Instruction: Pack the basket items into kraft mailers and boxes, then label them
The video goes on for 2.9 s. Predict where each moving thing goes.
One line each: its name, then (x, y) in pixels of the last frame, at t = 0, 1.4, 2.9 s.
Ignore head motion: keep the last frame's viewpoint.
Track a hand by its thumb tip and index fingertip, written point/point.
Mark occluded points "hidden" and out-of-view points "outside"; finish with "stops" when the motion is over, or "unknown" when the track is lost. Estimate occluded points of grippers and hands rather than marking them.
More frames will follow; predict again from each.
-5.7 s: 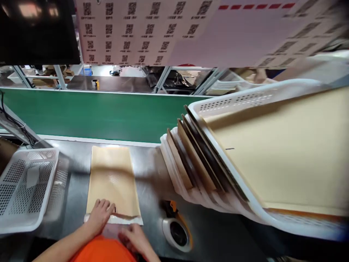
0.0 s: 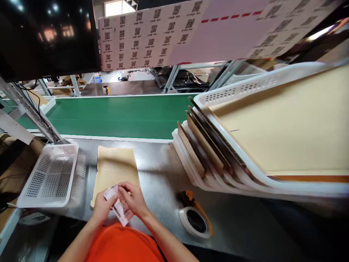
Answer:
white shipping label: (119, 205) (121, 213) (123, 185)
left hand: (119, 195)/(116, 195) (121, 195)/(121, 200) unknown
right hand: (118, 188)/(115, 188) (122, 198)/(120, 201) (133, 180)/(140, 174)

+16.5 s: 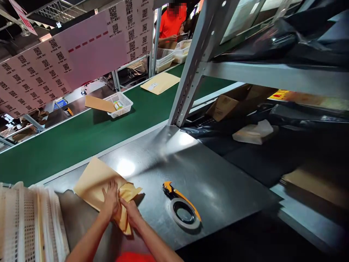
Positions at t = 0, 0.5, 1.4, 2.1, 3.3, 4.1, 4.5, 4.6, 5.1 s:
kraft padded mailer: (100, 186) (112, 189) (111, 201) (114, 204) (110, 210) (108, 222) stops
white adhesive release strip: hidden hidden (113, 242) (113, 242) (115, 248) (141, 237) (153, 231) (158, 230) (159, 229)
left hand: (117, 192)/(118, 183) (115, 220)/(115, 200) (95, 232)/(99, 224) (104, 242)/(108, 236) (97, 243)/(99, 243) outside/(91, 252) outside outside outside
right hand: (121, 197)/(119, 194) (120, 205)/(124, 212) (137, 216)/(132, 213) (139, 226)/(134, 224) (98, 260)/(99, 256) outside unknown

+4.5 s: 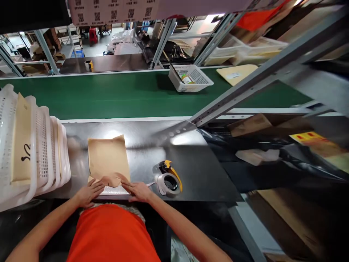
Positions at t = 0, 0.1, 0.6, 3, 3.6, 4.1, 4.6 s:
white adhesive release strip: (148, 181) (152, 182) (154, 182) (158, 186) (154, 185) (157, 193) (160, 202)
left hand: (96, 204)/(108, 188) (92, 200)/(105, 189) (92, 199)/(100, 191) (92, 195)/(97, 192) (92, 194)/(98, 192) (92, 192)/(97, 188) (92, 186)/(90, 189)

